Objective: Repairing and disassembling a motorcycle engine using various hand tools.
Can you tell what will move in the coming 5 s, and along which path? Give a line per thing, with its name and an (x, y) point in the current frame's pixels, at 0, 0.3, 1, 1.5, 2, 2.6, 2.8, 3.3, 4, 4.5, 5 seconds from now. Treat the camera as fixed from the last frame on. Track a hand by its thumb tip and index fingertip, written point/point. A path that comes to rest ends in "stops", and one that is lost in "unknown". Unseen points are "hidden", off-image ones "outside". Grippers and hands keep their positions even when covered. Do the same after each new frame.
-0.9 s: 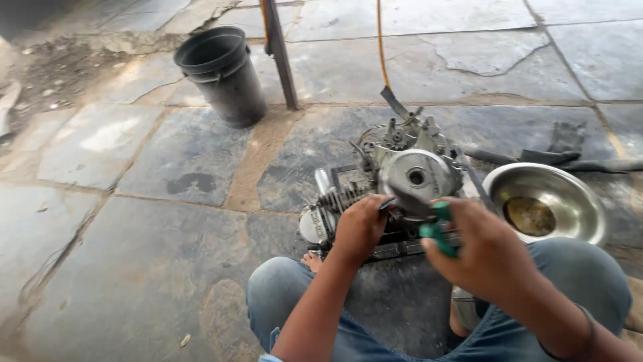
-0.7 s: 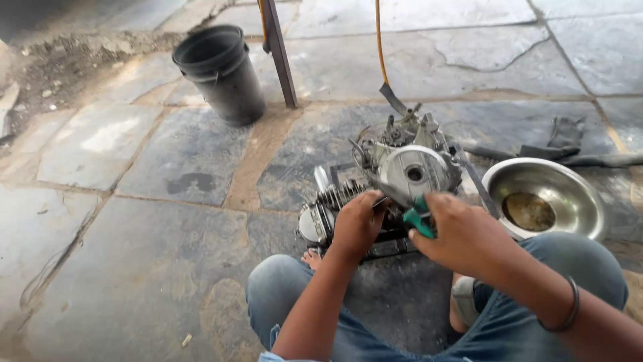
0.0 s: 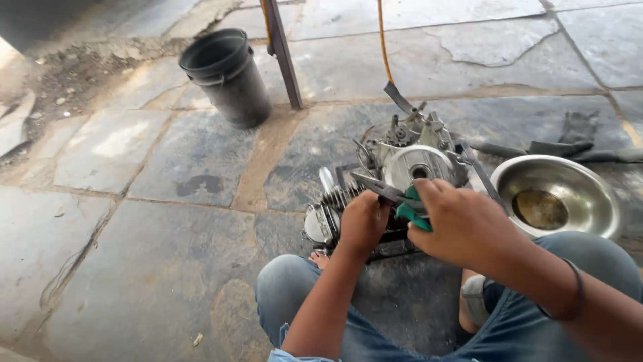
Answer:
green-handled snips: (399, 199) (398, 201) (402, 206) (436, 190) (405, 202) (421, 205) (412, 204) (426, 202) (495, 215) (520, 235) (519, 238)
dark blue blade strip: (383, 201) (378, 197) (378, 205) (374, 199) (375, 198) (374, 200) (369, 199) (375, 198) (371, 199) (343, 200) (355, 196)
left hand: (387, 203)/(379, 202) (386, 199)/(384, 195) (388, 203)/(386, 198) (385, 201)/(383, 195) (385, 197)/(383, 193) (385, 197)/(385, 196) (383, 198)/(384, 195) (384, 202)/(380, 195) (385, 196)/(382, 188) (372, 191)/(370, 185) (378, 191)/(376, 185)
right hand: (410, 224)/(419, 182) (410, 219)/(423, 183) (413, 227)/(428, 187) (417, 216)/(432, 182) (416, 220)/(429, 180) (417, 219)/(429, 180) (416, 229)/(426, 181) (416, 223)/(419, 173) (476, 241)/(489, 203) (500, 253)/(508, 222) (498, 259)/(507, 226)

